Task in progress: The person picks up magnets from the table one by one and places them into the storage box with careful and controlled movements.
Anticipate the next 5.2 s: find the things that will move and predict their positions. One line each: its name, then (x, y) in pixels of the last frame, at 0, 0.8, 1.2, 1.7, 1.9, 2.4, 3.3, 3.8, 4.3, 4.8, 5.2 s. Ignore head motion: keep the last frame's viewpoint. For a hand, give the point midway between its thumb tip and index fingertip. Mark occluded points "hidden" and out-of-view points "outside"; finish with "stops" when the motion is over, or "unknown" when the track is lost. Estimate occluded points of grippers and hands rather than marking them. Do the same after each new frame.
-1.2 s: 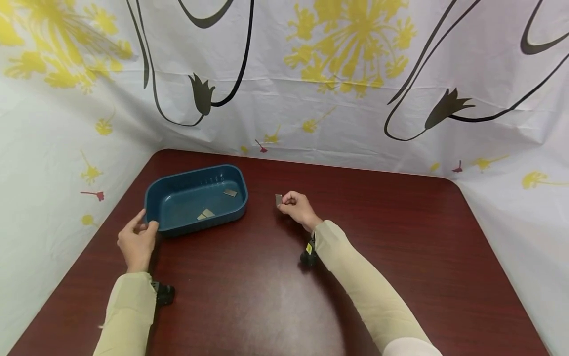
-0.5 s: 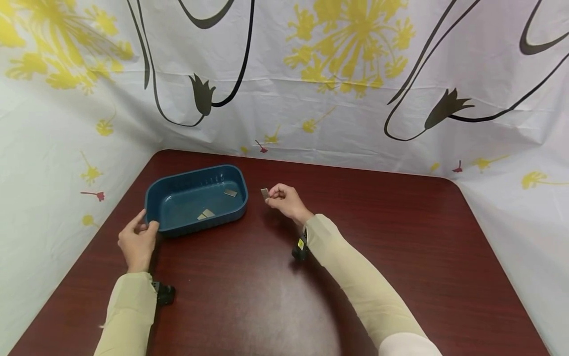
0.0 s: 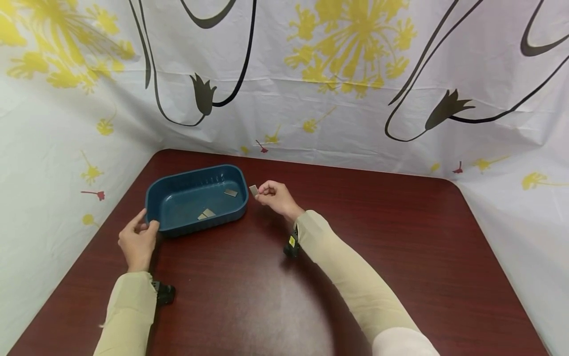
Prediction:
small flat gray rectangular magnet: (254, 191) (239, 191) (229, 190) (223, 189) (221, 188) (217, 187) (217, 185) (218, 189) (218, 207) stops
right hand: (262, 196) (246, 196) (237, 195) (231, 195) (229, 194) (226, 193) (224, 191) (226, 194) (230, 195) (228, 191) (226, 187)

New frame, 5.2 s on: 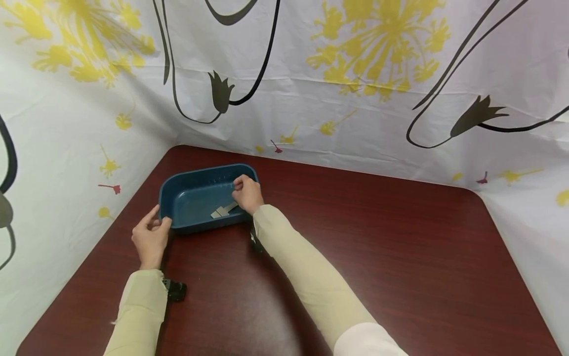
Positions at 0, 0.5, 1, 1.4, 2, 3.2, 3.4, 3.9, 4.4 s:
right hand: (239, 188) (239, 188) (239, 192) (241, 199) (247, 208) (272, 219) (277, 221) (282, 221) (286, 220)

